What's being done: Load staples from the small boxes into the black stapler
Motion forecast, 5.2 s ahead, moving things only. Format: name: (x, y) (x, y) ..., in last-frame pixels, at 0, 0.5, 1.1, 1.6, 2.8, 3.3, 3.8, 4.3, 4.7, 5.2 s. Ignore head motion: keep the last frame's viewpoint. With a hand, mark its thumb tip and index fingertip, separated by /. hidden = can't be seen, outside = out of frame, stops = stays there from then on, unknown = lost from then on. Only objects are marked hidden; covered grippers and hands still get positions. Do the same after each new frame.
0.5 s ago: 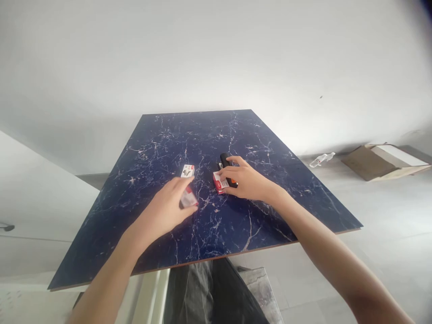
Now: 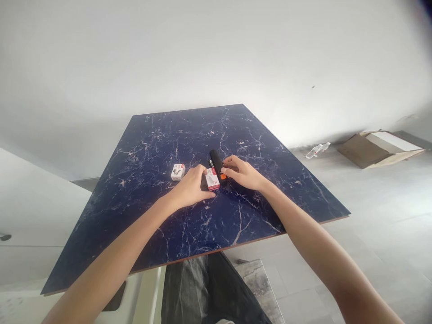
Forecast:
black stapler with orange button: (217, 167) (268, 144) (269, 143) (266, 142) (270, 142) (248, 143) (177, 156) (141, 165) (142, 164) (147, 165)
red and white staple box: (212, 178) (263, 152) (262, 154) (264, 151) (262, 150) (243, 154) (167, 166) (126, 167) stops
small white box with black picture: (178, 171) (178, 171) (186, 172) (254, 146) (255, 143) (236, 146) (168, 155) (136, 158) (138, 155) (140, 157)
left hand: (213, 194)/(207, 177) (267, 164)/(260, 149) (189, 177)/(189, 165) (251, 143)/(254, 141) (240, 152)/(246, 139) (161, 178)/(170, 164) (152, 169)/(153, 159) (130, 169)/(129, 158) (124, 169)/(129, 158) (136, 172)/(134, 161)
right hand: (223, 171)/(225, 167) (270, 151)/(273, 148) (256, 158)/(273, 139) (257, 157)/(271, 138) (267, 153)/(273, 137) (247, 148)/(249, 140) (172, 161)/(178, 151) (160, 161)/(152, 149) (158, 163)/(150, 155) (162, 162)/(153, 155)

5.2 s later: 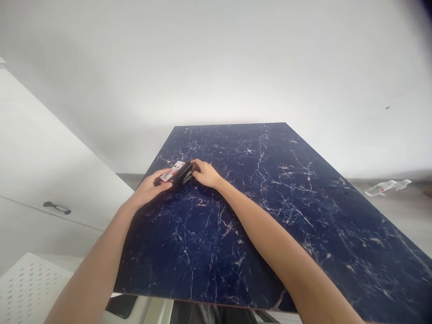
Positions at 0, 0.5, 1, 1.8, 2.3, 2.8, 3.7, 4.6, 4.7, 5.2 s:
black stapler with orange button: (182, 176) (182, 177) (175, 182) (180, 182) stops
red and white staple box: (167, 176) (167, 175) (165, 171) (170, 176) (165, 167) (170, 169) (173, 166) (176, 172) stops
left hand: (172, 182)/(171, 170) (170, 183)/(167, 167) (161, 176)/(159, 167) (164, 177)/(165, 173) (160, 175)/(161, 165) (164, 172)/(164, 168) (165, 174)/(165, 168) (167, 175)/(169, 170) stops
right hand: (196, 174)/(188, 166) (200, 171)/(191, 165) (208, 170)/(201, 168) (209, 167)/(202, 165) (209, 166)/(205, 163) (208, 160)/(205, 158) (201, 158)/(202, 158) (189, 165)/(191, 161) (189, 165)/(193, 160) (189, 166)/(190, 166)

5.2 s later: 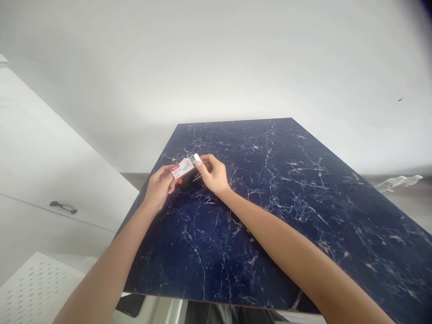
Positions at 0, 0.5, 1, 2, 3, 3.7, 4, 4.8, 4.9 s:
black stapler with orange button: (190, 178) (190, 178) (190, 178) (190, 178) (190, 178) (192, 175) (190, 177) (223, 187) (222, 188)
red and white staple box: (184, 167) (187, 170) (193, 171) (192, 183) (167, 201) (167, 201) (167, 201) (186, 201) (182, 229)
left hand: (178, 171)/(178, 169) (182, 174)/(181, 173) (187, 179)/(187, 170) (198, 193)/(189, 168) (173, 174)/(177, 172) (181, 178)/(182, 180) (186, 189)/(185, 180) (194, 187)/(196, 177) (192, 183)/(194, 173)
right hand: (198, 163)/(198, 164) (201, 163)/(198, 159) (205, 159)/(202, 165) (192, 172)/(193, 174) (212, 157)/(214, 158) (208, 170)/(202, 160) (203, 178)/(198, 164) (238, 188)/(236, 188) (238, 188)/(237, 188)

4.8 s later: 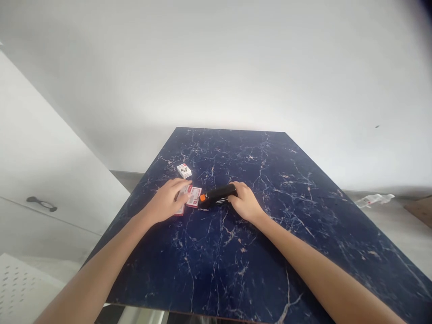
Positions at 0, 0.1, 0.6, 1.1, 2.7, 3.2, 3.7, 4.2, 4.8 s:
black stapler with orange button: (218, 195) (217, 196) (216, 197) (225, 203) (247, 208) stops
red and white staple box: (194, 196) (198, 207) stops
red and white staple box: hidden hidden hidden (180, 233) (180, 228) (198, 221) (228, 199) stops
red and white staple box: (180, 208) (175, 234) stops
small white box with black picture: (184, 170) (184, 170) (189, 177) (199, 184) stops
left hand: (187, 193)/(190, 183) (186, 189)/(189, 178) (190, 184)/(196, 181) (206, 203)/(209, 195) (180, 221)/(181, 208) (196, 216)/(186, 213) (221, 197)/(218, 196) (222, 207)/(217, 202) (220, 204)/(214, 201)
right hand: (231, 197)/(230, 197) (231, 197)/(230, 197) (229, 198)/(229, 197) (234, 212)/(241, 213) (254, 206)/(270, 216) (239, 219)/(248, 228) (240, 211)/(243, 195) (244, 204)/(246, 195) (250, 207)/(249, 196)

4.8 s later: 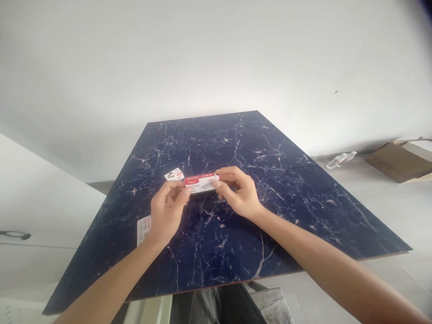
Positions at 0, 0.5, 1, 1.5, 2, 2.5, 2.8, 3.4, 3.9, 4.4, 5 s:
red and white staple box: (201, 183) (197, 180) (198, 181) (198, 180) (192, 174) (189, 168) (201, 177) (201, 182) (217, 212) (214, 213) (214, 213)
strip of silver staples: hidden hidden hidden hidden (225, 160) (225, 165) (226, 166) (228, 170) (230, 172) hidden hidden
left hand: (189, 188)/(186, 187) (185, 185)/(180, 183) (186, 185)/(179, 184) (188, 185)/(182, 184) (181, 179)/(175, 180) (179, 179)/(174, 165) (189, 184)/(187, 175) (193, 190)/(191, 180) (204, 206)/(200, 208) (193, 193)/(194, 192) (199, 199)/(196, 178)
right hand: (215, 184)/(216, 175) (223, 176)/(218, 172) (221, 180)/(213, 176) (218, 180)/(212, 177) (228, 168)/(229, 170) (226, 169)/(221, 159) (222, 171)/(218, 170) (213, 181)/(212, 184) (227, 172)/(228, 171) (220, 187)/(220, 183) (218, 199)/(211, 164)

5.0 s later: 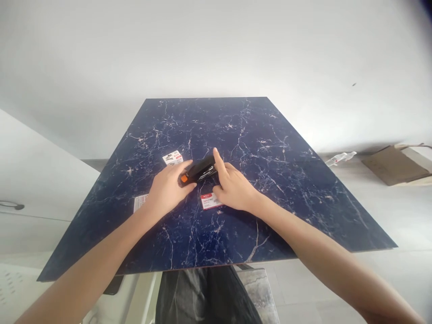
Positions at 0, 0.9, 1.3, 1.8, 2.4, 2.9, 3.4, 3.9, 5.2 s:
black stapler with orange button: (198, 170) (212, 172) (212, 172) (212, 172) (212, 172) (212, 172) (213, 171) (213, 171) (319, 149)
red and white staple box: hidden (200, 184) (197, 193) stops
red and white staple box: (211, 201) (222, 204) (222, 213) (224, 216) (204, 163) (200, 181) (203, 184) (202, 180) (304, 157)
red and white staple box: (140, 203) (140, 203) (138, 209) (199, 181) (198, 182) (201, 190) stops
small white box with black picture: (173, 158) (173, 158) (173, 158) (173, 158) (173, 158) (174, 165) (201, 165) (201, 162) (295, 144)
left hand: (196, 185)/(195, 163) (205, 195)/(208, 166) (147, 220)/(149, 190) (206, 197)/(202, 155) (196, 193)/(193, 154) (174, 170)/(180, 158) (189, 172)/(200, 154) (201, 196)/(198, 151) (225, 166)/(230, 163)
right hand: (216, 186)/(213, 149) (222, 214)/(220, 192) (223, 224)/(221, 206) (226, 229)/(224, 214) (202, 187)/(203, 157) (227, 161)/(224, 162) (219, 169)/(219, 159) (218, 170)/(217, 162) (226, 173)/(225, 165)

